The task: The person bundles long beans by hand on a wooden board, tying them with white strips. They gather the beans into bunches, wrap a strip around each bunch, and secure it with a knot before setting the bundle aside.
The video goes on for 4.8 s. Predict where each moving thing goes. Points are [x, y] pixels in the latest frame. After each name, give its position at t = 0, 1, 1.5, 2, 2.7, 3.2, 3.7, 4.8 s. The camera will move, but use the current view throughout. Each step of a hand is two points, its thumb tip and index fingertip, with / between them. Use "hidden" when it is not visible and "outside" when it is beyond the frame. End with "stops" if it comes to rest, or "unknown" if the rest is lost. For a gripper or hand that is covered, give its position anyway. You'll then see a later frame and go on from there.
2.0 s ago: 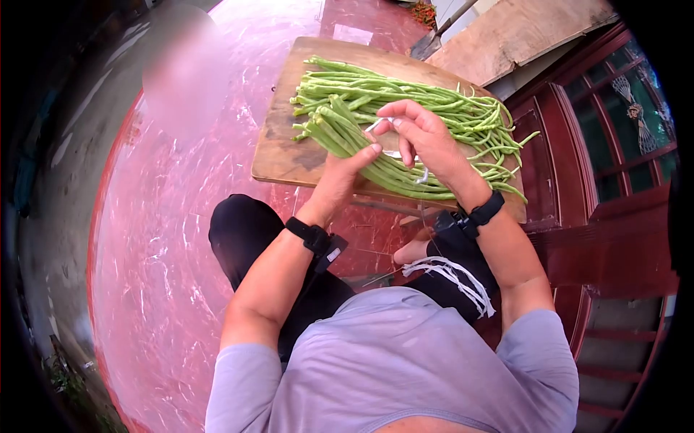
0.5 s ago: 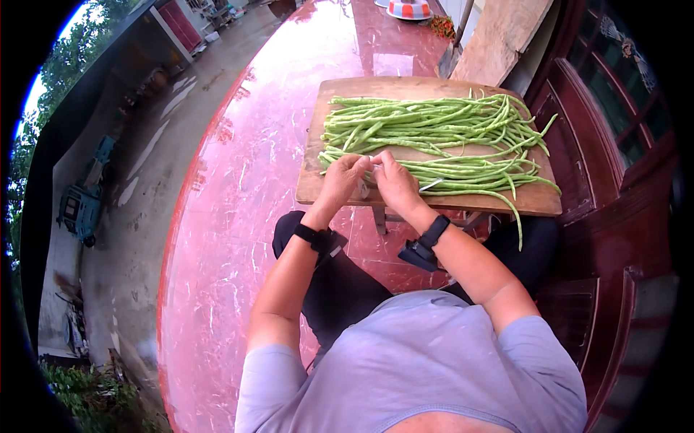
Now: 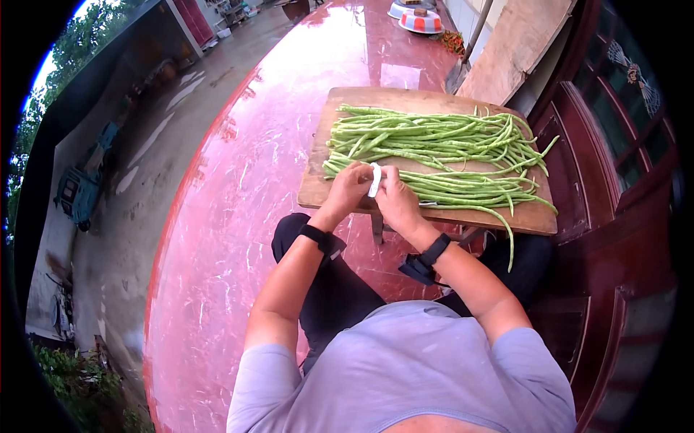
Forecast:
bundle of long beans: [436, 189] [436, 189] [436, 189] [436, 189] [436, 189] [436, 189] [427, 194] [445, 178]
left hand: [372, 184]/[375, 173] [358, 166]/[357, 168] [369, 175]/[363, 168] [370, 178]/[361, 178] [351, 179]/[354, 177] [347, 182]/[345, 182] [345, 190]/[348, 177] [362, 174]/[367, 165]
right hand: [375, 186]/[382, 172] [371, 174]/[372, 169] [373, 170]/[373, 167] [372, 170]/[374, 170] [374, 172]/[376, 168] [386, 166]/[394, 160] [433, 162]/[435, 150] [545, 199]/[552, 169]

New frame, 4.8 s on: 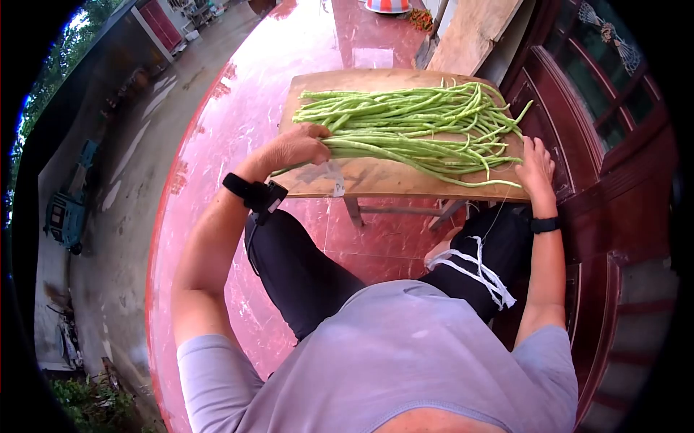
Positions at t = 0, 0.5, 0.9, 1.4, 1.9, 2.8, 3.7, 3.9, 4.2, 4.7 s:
bundle of long beans: [390, 149] [390, 149] [386, 93] [387, 67] [384, 85] [387, 84] [394, 84] stops
pile of loose long beans: [407, 111] [407, 111] [407, 111] [407, 111] [407, 111] [380, 86] [394, 100] [396, 103] [396, 104] [400, 115]
left hand: [321, 157]/[327, 148] [339, 168]/[349, 138] [315, 98]/[325, 82] [333, 77]/[337, 62] [335, 92]/[337, 80] [388, 101]/[372, 92] [382, 131]/[393, 101] [382, 132]/[394, 103] [386, 143]/[393, 104] [384, 145]/[393, 104]
right hand: [522, 166]/[526, 134] [433, 167]/[439, 123] [474, 120]/[465, 92] [461, 81]/[449, 61] [440, 89]/[431, 78] [440, 84]/[426, 64] [460, 61]/[456, 53] [468, 83]/[457, 79] [416, 87]/[417, 88] [424, 99]/[440, 104]

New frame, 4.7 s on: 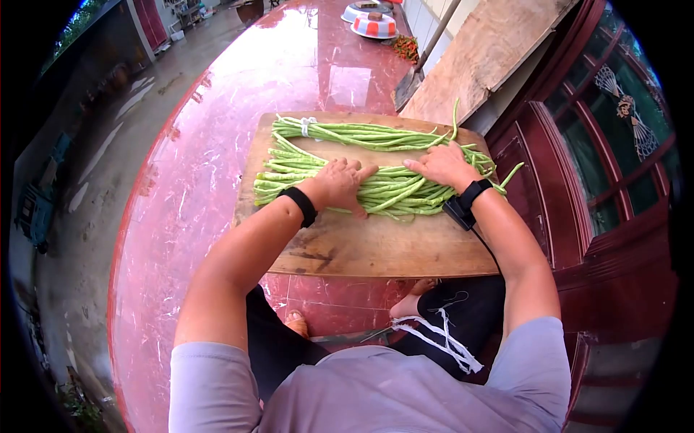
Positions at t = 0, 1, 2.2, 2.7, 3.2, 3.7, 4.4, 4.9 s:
pile of loose long beans: [382, 189] [380, 194] [370, 182] stops
left hand: [358, 216]/[372, 167] [350, 222]/[366, 171] [76, 155]/[92, 150] [144, 156]/[168, 150] [58, 183]/[80, 168] [256, 245]/[284, 256] [345, 249]/[341, 251] [263, 226]/[276, 231]
right hand: [408, 163]/[424, 165] [442, 159]/[451, 164] [410, 316]/[407, 312] [402, 323]/[400, 318] [393, 315]/[389, 310] [339, 359]/[327, 345] [315, 303]/[320, 312] [340, 233]/[337, 220]

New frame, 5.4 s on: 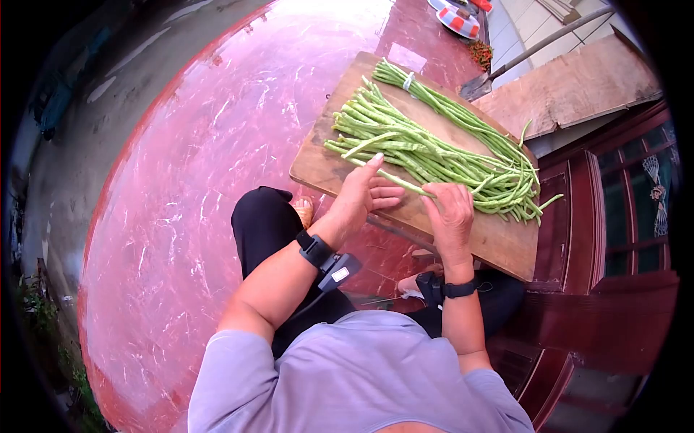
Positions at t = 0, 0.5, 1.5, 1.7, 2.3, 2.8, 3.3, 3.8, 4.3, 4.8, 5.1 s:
handful of long beans: [403, 184] [425, 201] [404, 183] [401, 175] [408, 171] [417, 174] [408, 198] [402, 208] [397, 196] [399, 197] [404, 199]
left hand: [375, 154]/[386, 172] [344, 143]/[365, 155] [352, 129]/[380, 132] [347, 126]/[378, 123] [346, 127]/[371, 142] [349, 126]/[369, 143] [341, 145]/[360, 158] [349, 149]/[369, 154] [345, 132]/[368, 134] [339, 117]/[354, 132] [339, 112]/[352, 129]
right hand: [425, 200]/[428, 189] [512, 194]/[516, 191] [426, 161]/[431, 151] [422, 177]/[427, 166] [469, 156]/[478, 149] [500, 152]/[530, 136] [509, 221]/[509, 205] [436, 148]/[434, 135] [420, 154]/[419, 145] [516, 177]/[521, 166] [454, 163]/[454, 153]

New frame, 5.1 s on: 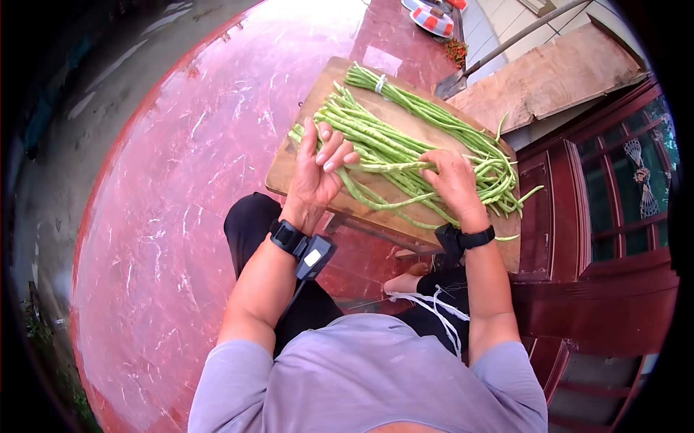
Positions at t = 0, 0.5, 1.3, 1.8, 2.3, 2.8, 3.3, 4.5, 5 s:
handful of long beans: [377, 201] [376, 196] [366, 214] [366, 211] [367, 206] [366, 195] [387, 186] [393, 203] [380, 202]
left hand: [308, 119]/[322, 136] [301, 121]/[313, 134] [333, 148]/[347, 151] [331, 142]/[353, 133] [339, 142]/[355, 148] [332, 138]/[339, 154] [321, 133]/[334, 150] [330, 153]/[343, 166] [333, 156]/[349, 162]
right hand: [428, 162]/[427, 153] [499, 143]/[502, 132] [390, 192]/[388, 183] [399, 192]/[398, 178] [374, 208]/[383, 171] [361, 207]/[375, 159] [427, 192]/[424, 160] [503, 225]/[505, 193] [391, 175]/[394, 164]

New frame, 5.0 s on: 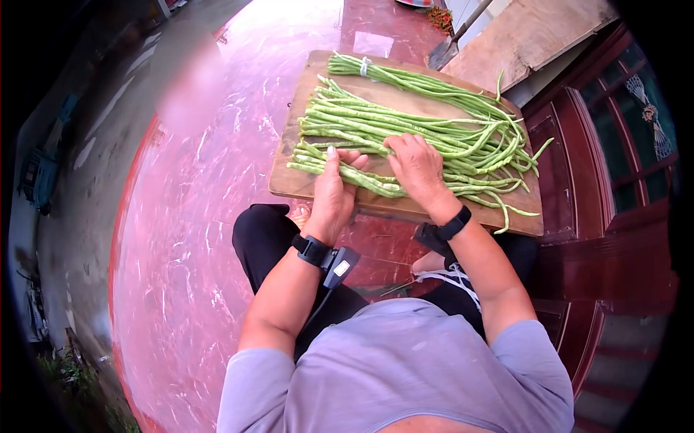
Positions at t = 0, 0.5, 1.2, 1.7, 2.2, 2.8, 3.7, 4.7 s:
left hand: [328, 149]/[346, 152] [327, 144]/[346, 134] [326, 145]/[336, 153] [323, 147]/[333, 154] [323, 147]/[333, 154] [325, 146]/[336, 152] [326, 139]/[337, 126] [326, 143]/[334, 150]
right hand: [391, 157]/[391, 145] [401, 173]/[396, 162] [450, 183]/[453, 176] [454, 188]/[454, 180] [459, 185]/[454, 179] [453, 173]/[455, 158] [422, 160]/[419, 150] [522, 121]/[518, 107]

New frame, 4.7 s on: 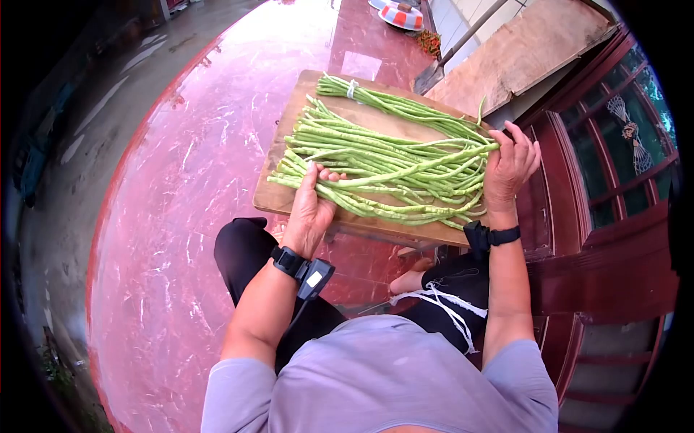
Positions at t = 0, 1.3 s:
right hand: [499, 144]/[495, 132] [376, 153]/[377, 143]

